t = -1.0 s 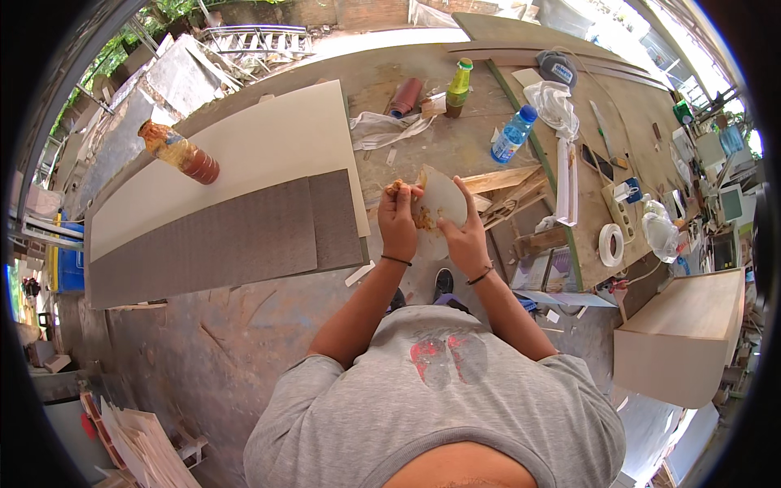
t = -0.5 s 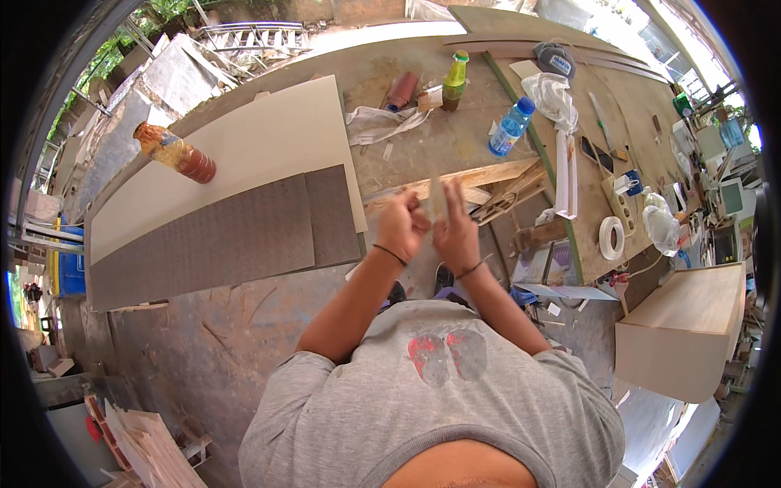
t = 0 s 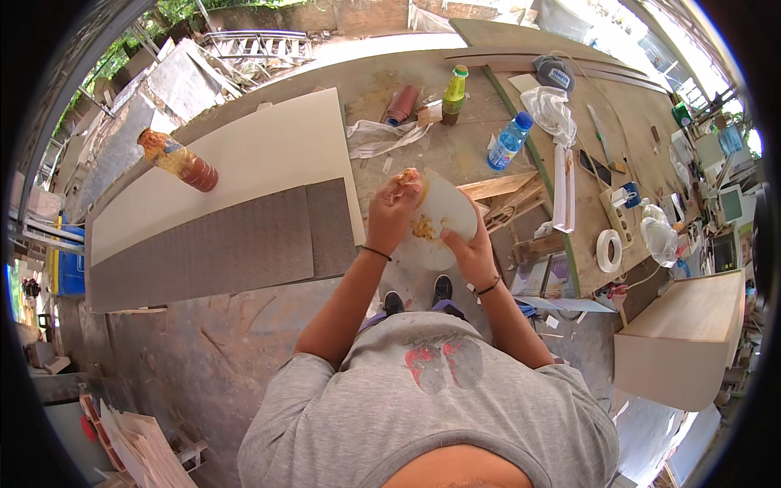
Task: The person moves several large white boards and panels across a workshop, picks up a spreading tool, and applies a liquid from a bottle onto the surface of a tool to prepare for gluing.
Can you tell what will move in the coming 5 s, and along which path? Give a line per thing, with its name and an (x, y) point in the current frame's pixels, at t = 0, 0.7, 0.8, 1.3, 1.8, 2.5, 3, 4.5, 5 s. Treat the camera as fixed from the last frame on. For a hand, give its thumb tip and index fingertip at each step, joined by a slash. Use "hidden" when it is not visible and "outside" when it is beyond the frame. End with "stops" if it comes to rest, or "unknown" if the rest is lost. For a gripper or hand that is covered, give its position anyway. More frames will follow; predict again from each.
white glue-stained plastic spreader: (437, 222) (426, 222) (425, 224) (420, 227) (443, 213) (471, 206) (359, 279) (401, 315) (410, 303)
left hand: (416, 186)/(417, 175) (406, 173)/(415, 172) (407, 175)/(412, 174) (386, 164)/(393, 170) (401, 192)/(407, 201) (379, 191)/(401, 201) (370, 184)/(439, 209) (368, 223)/(424, 214) (325, 251)/(361, 201)
right hand: (447, 233)/(459, 192) (441, 236)/(448, 190) (437, 237)/(444, 193) (433, 239)/(440, 198) (448, 231)/(457, 192) (483, 224)/(491, 197) (433, 270)/(426, 228) (461, 194)/(451, 174) (465, 204)/(467, 202)

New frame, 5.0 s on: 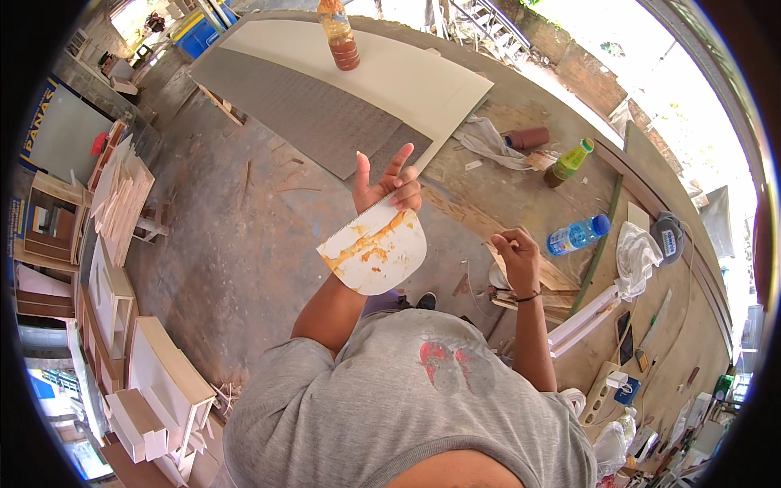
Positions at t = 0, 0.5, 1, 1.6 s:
white glue-stained plastic spreader: (375, 249) (379, 248) (384, 247) (465, 256)
right hand: (495, 239)/(498, 241) (497, 239)/(497, 236) (496, 237)/(498, 213) (487, 250)/(477, 224)

